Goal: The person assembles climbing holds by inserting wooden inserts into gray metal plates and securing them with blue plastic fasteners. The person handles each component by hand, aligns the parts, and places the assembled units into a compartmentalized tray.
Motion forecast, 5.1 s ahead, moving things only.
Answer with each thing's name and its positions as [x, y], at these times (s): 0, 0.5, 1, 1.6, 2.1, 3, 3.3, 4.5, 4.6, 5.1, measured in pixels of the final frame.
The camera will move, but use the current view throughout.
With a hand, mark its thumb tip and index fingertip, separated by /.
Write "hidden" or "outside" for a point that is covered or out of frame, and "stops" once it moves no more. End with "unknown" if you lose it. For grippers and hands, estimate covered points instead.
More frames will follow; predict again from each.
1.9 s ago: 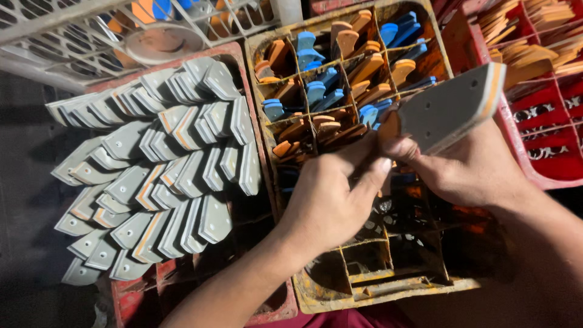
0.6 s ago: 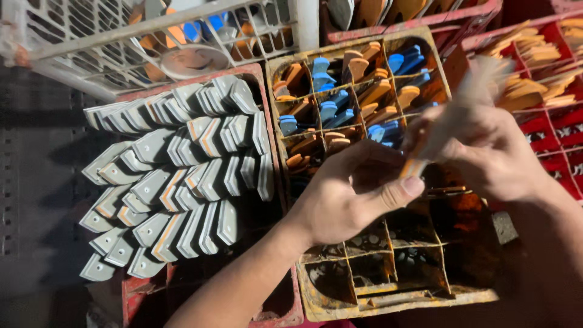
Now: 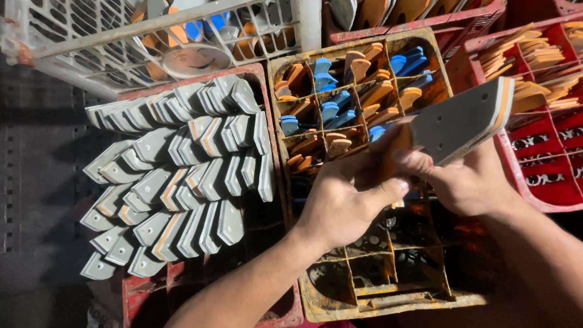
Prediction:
gray plate stack with orange middle layer: [435, 135] [413, 142] [390, 130] [387, 140] [379, 124] [409, 144] [387, 133] [404, 131] [403, 131] [408, 130]
curved orange insert: hidden hidden hidden hidden hidden [441, 153] [433, 150] [401, 191] [401, 191] [408, 196]
left hand: [401, 187]/[403, 153] [408, 191]/[399, 166] [371, 178]/[367, 178] [388, 164]/[390, 162] [384, 153]/[381, 160] [400, 182]/[409, 173] [392, 167]/[403, 163] [404, 171]/[409, 153] [405, 172]/[409, 154] [409, 178]/[408, 155]
right hand: [407, 157]/[405, 134] [398, 157]/[395, 139] [397, 153]/[401, 138] [465, 189]/[453, 174] [465, 194]/[450, 190] [488, 135]/[474, 124] [492, 145]/[475, 121] [413, 159]/[401, 135] stops

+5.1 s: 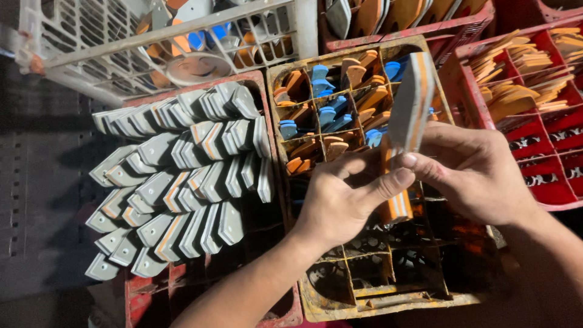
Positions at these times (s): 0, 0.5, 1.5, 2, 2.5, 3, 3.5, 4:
gray plate stack with orange middle layer: [404, 135] [400, 136] [386, 140] [402, 141] [402, 128] [424, 124] [430, 102] [409, 116]
curved orange insert: [406, 199] [403, 197] [392, 195] [404, 174] [397, 162] [413, 165] [430, 135] hidden
left hand: [406, 180]/[405, 158] [401, 170]/[408, 157] [391, 183]/[388, 180] [416, 213]/[400, 165] [393, 185]/[376, 180] [405, 202]/[367, 209] [399, 190]/[351, 135] [394, 210]/[389, 155]
right hand: [411, 163]/[397, 140] [405, 161]/[394, 136] [391, 164]/[381, 152] [413, 174]/[396, 141] [408, 156]/[399, 122] [429, 147]/[407, 135] [430, 141]/[426, 121] [418, 172]/[429, 154]

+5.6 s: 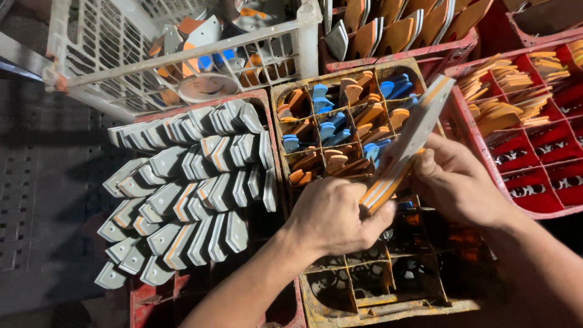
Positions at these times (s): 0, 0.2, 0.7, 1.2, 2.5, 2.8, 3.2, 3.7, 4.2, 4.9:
gray plate stack with orange middle layer: [407, 146] [402, 146] [391, 132] hidden hidden hidden hidden hidden hidden hidden
gray curved plate stack: [237, 231] [237, 231] [237, 231] [237, 231] [188, 296] [186, 292] [358, 192] [355, 188] [376, 206] [365, 208]
curved orange insert: hidden hidden hidden hidden hidden hidden hidden hidden [416, 196] [383, 227]
left hand: [390, 208]/[366, 215] [396, 207]/[369, 212] [401, 240]/[356, 215] [344, 249]/[341, 248] [241, 312]/[215, 294] outside/[148, 267] [363, 195]/[364, 155] [365, 195]/[372, 180] [384, 215]/[395, 196] [380, 227]/[387, 185]
right hand: [425, 159]/[389, 152] [423, 156]/[390, 145] [408, 137]/[392, 139] outside/[294, 4] [447, 189]/[447, 173] [450, 180]/[455, 169] [455, 186]/[454, 179] [472, 188]/[479, 179] [445, 202]/[446, 165] [392, 231]/[384, 190]

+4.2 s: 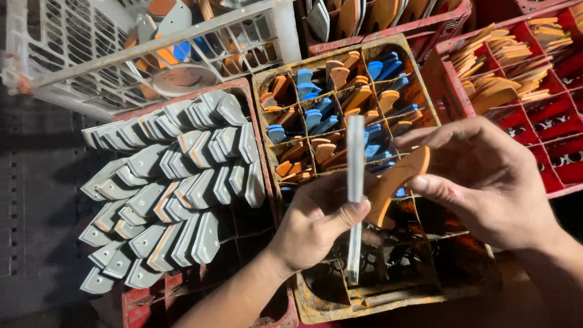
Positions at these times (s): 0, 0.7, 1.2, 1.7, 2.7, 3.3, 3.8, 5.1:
gray curved plate stack: [355, 193] [344, 197] [365, 177] [360, 162] [355, 161] [361, 178] [360, 150] [370, 147]
curved orange insert: [397, 180] [364, 214] [376, 200] [372, 192] [367, 193] [372, 209] [369, 189] [363, 203]
left hand: [363, 202]/[377, 182] [360, 215]/[368, 171] [368, 212]/[374, 164] [368, 208]/[376, 187] [366, 205]/[375, 189] [365, 225]/[379, 201] [362, 211]/[360, 198] [358, 230]/[343, 201]
right hand: [426, 185]/[427, 146] [372, 219]/[363, 176] [384, 201]/[372, 161] [377, 186]/[368, 153] [369, 188]/[364, 153] [384, 204]/[364, 156] [374, 180]/[382, 183] [389, 192]/[395, 180]

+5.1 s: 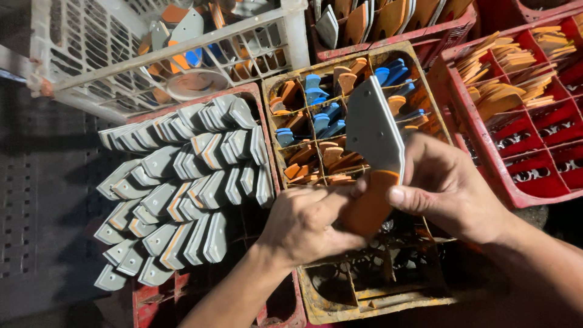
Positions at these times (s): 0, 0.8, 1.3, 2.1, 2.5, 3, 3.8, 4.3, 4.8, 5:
gray curved plate stack: [378, 150] [396, 154] [566, 89] outside outside [487, 151] [430, 151] [421, 146] [408, 138] [396, 140]
curved orange insert: [371, 205] [382, 188] [582, 107] hidden hidden [460, 224] [398, 209] [393, 206] stops
curved orange insert: hidden hidden hidden hidden hidden [439, 205] [375, 172] [373, 170] [376, 180] [377, 187]
left hand: [365, 232]/[351, 203] [375, 212]/[352, 220] [403, 200]/[387, 184] [422, 160]/[435, 152] [423, 156]/[438, 147] [461, 155]/[452, 137] [382, 196]/[365, 162] [382, 196]/[366, 158] [384, 197]/[380, 177] [381, 193]/[385, 180]
right hand: [398, 195]/[403, 183] [394, 176]/[379, 155] [538, 102]/[554, 31] outside [567, 133]/[544, 100] [458, 181]/[432, 141] [398, 172]/[388, 133] [393, 172]/[386, 135] [384, 170]/[380, 150] [380, 169]/[377, 143]

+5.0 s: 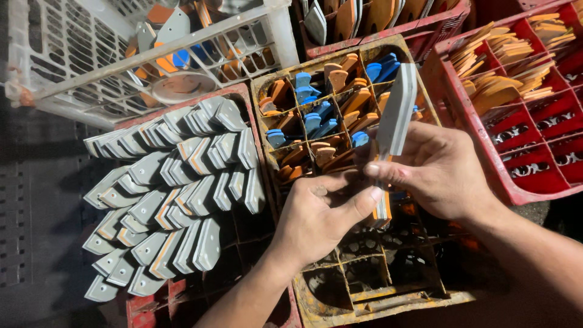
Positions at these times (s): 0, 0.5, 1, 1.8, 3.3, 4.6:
gray curved plate stack: [392, 138] [390, 142] [392, 142] [377, 129] [419, 173] [397, 147]
curved orange insert: [388, 204] [388, 205] [388, 204] [374, 170] hidden [399, 185]
curved orange insert: [373, 187] [371, 205] [372, 206] [349, 175] [365, 183] [367, 197]
left hand: [377, 194]/[381, 180] [376, 192]/[377, 179] [376, 193]/[375, 193] [354, 191]/[340, 174] [383, 207]/[373, 192] [351, 184]/[387, 187]
right hand: [376, 169]/[373, 142] [374, 167]/[372, 143] [374, 165]/[372, 142] [382, 159]/[382, 139] [382, 181]/[372, 154] [404, 184]/[382, 158]

